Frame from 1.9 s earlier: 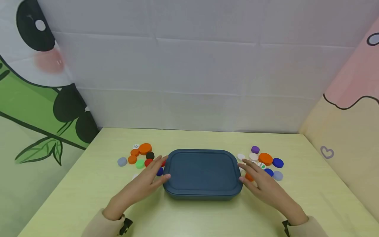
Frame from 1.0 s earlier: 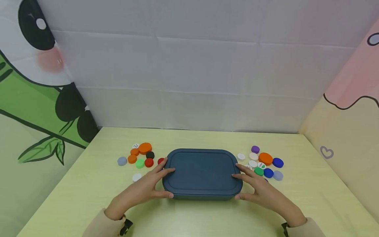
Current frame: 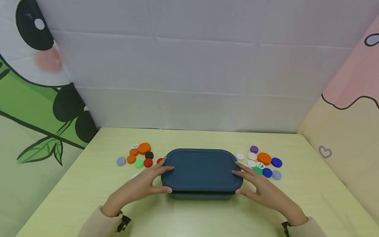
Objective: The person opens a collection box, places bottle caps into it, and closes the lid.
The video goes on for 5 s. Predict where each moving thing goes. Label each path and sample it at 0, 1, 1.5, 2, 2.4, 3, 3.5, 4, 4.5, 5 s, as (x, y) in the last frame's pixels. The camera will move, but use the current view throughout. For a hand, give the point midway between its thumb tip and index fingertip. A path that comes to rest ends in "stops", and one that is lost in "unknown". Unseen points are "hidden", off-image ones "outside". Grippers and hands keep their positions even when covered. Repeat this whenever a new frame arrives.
dark blue box lid: (202, 170) (201, 160) (202, 149) (202, 136) (203, 133) (202, 134) (200, 137) (199, 139) (198, 143) (197, 144)
left hand: (167, 178) (160, 156) (162, 145) (164, 134) (168, 131) (168, 131) (167, 133) (165, 140) (164, 143) (162, 144)
right hand: (228, 181) (234, 163) (232, 152) (231, 137) (229, 131) (225, 128) (223, 132) (219, 135) (218, 140) (218, 141)

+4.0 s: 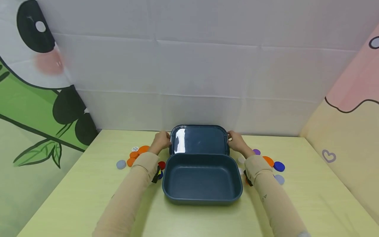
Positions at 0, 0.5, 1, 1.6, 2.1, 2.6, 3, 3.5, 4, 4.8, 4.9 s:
dark blue box lid: (200, 140) (199, 144) (198, 145) (197, 149) stops
plain white bottle cap: (240, 171) (240, 171) (240, 171) (240, 171) (240, 171) (240, 171) (240, 171) (240, 171) (239, 176) (239, 166) (238, 162)
left hand: (166, 142) (165, 144) (163, 145) (167, 144) (168, 144) (168, 156) (167, 160) (164, 162) stops
right hand: (220, 137) (219, 141) (219, 142) (221, 141) (229, 142) (232, 155) (233, 164) (232, 172) (232, 175) (232, 166) (231, 163)

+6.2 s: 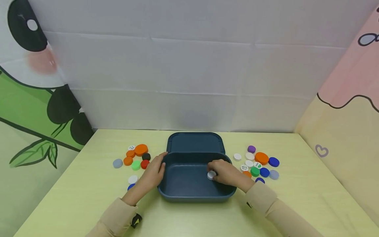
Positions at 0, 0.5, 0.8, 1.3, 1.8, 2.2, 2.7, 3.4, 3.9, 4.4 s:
plain white bottle cap: (237, 157) (237, 157) (237, 157) (237, 157) (237, 156) (237, 156) (237, 155) (231, 150) (216, 170) (215, 185)
right hand: (205, 174) (207, 162) (222, 151) (230, 151) (229, 153) (230, 155) (231, 155) (224, 151) (209, 170) (206, 183)

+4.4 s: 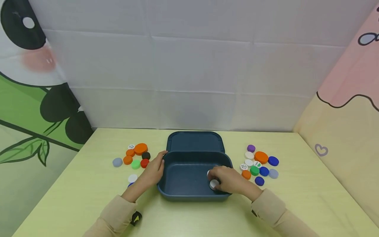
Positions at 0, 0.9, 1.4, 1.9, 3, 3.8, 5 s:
small orange bottle cap: (246, 174) (246, 174) (246, 174) (246, 174) (245, 174) (228, 159) (197, 187)
right hand: (206, 183) (214, 163) (234, 163) (238, 170) (238, 173) (221, 160) (190, 187)

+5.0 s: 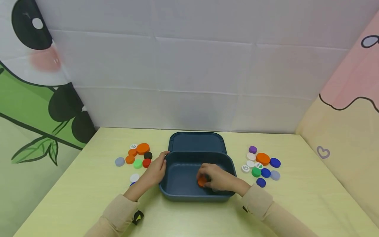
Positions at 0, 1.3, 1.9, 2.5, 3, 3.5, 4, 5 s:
dark blue bottle cap: (261, 182) (261, 182) (261, 182) (261, 182) (256, 173) (237, 161) (214, 162) (202, 174)
right hand: (195, 181) (243, 168) (252, 178) (252, 181) (249, 172) (229, 161) (207, 163) (195, 173)

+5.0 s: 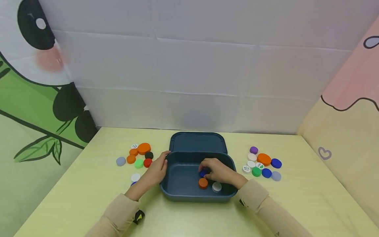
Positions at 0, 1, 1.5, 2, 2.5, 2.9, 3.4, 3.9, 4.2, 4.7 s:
white bottle cap with dark print: (246, 169) (246, 169) (246, 169) (246, 169) (246, 169) (244, 166) (239, 155) (220, 165) (214, 175) (214, 178)
right hand: (196, 173) (230, 157) (237, 164) (238, 168) (239, 168) (238, 165) (231, 156) (213, 166) (208, 174) (205, 179)

